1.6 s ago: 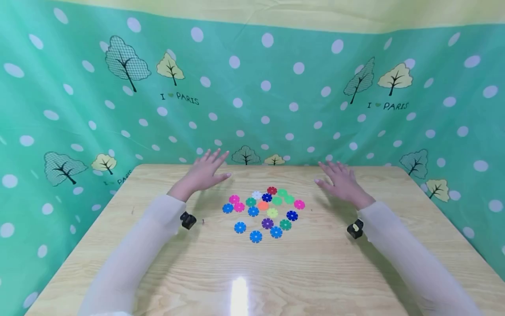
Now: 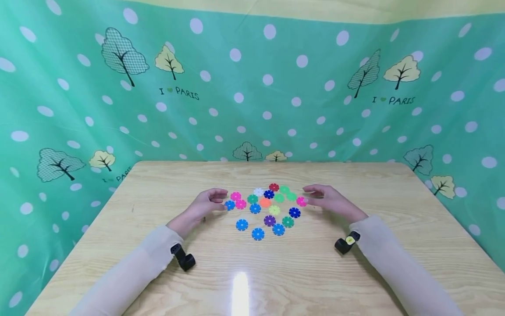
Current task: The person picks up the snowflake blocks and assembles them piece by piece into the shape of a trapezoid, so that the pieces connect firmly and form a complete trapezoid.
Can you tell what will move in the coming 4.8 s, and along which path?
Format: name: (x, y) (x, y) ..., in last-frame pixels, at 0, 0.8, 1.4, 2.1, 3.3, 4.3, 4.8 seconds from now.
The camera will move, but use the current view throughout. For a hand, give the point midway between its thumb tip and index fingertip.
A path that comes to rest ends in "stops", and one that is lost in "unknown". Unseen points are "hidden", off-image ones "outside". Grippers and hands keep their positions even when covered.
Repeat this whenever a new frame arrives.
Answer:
blue snowflake block: (230, 205) (230, 205) (230, 205) (227, 207) (233, 195) (268, 179) (269, 181)
pink snowflake block: (301, 202) (301, 202) (302, 200) (304, 199) (300, 186) (285, 179) (280, 179)
left hand: (221, 201) (221, 203) (223, 205) (223, 208) (228, 196) (264, 181) (266, 182)
right hand: (301, 196) (300, 200) (300, 201) (302, 200) (299, 186) (284, 177) (279, 178)

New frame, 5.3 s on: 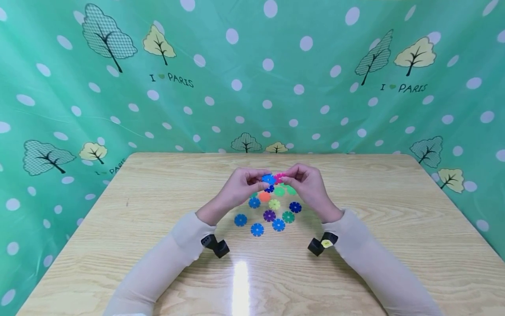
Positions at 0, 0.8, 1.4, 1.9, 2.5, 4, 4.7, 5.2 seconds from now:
blue snowflake block: (269, 179) (268, 178) (268, 180) (268, 183) (270, 178) (277, 184) stops
left hand: (267, 180) (263, 173) (261, 179) (264, 181) (261, 179) (230, 187) (229, 191) (228, 192)

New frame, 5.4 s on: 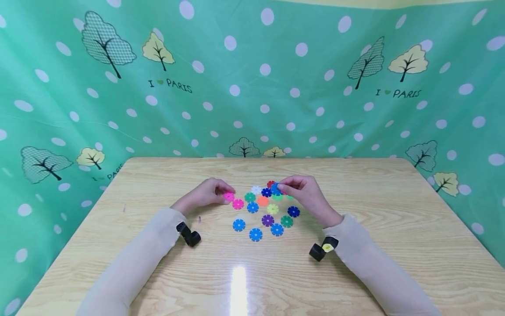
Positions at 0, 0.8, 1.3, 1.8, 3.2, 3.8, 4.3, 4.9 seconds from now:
pink snowflake block: (229, 197) (229, 191) (251, 188) (261, 192) (268, 192) stops
left hand: (226, 198) (227, 194) (248, 191) (258, 193) (266, 193) (249, 197) (233, 203) (232, 204)

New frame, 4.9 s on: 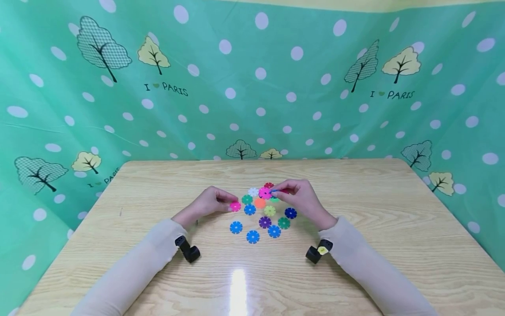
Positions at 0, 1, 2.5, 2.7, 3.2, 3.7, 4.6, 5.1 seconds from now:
pink snowflake block: (265, 193) (266, 193) (267, 192) (267, 192) (269, 189) (270, 189) (277, 191) (281, 193)
pink snowflake block: (235, 206) (233, 206) (254, 187) (256, 187) (260, 186) (262, 186) (270, 190) (273, 189)
left hand: (229, 206) (228, 208) (250, 190) (253, 190) (255, 188) (255, 188) (262, 192) (252, 198)

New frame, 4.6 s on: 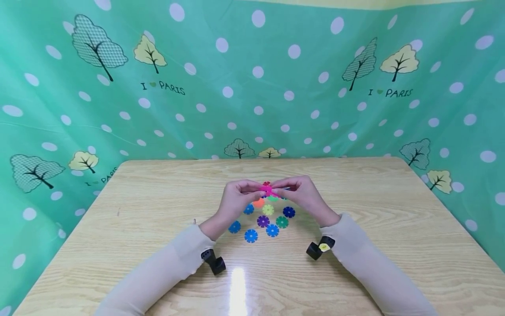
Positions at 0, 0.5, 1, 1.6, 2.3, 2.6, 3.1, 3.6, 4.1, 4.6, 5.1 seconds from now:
blue snowflake block: (234, 226) (234, 226) (234, 226) (234, 228) (233, 223) (235, 218) (250, 197) (255, 192) (258, 190) stops
left hand: (259, 191) (249, 197) (232, 221) (231, 230) (231, 225) (233, 216) (245, 193) (250, 187) (253, 186) (254, 185) (257, 185)

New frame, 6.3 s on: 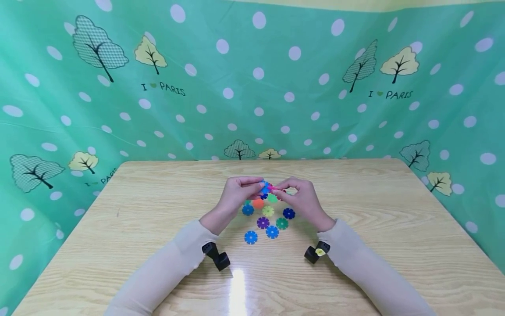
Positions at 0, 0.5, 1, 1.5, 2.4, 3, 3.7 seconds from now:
left hand: (259, 183) (254, 184) (257, 187) (251, 191) (239, 200) (237, 202) (238, 192)

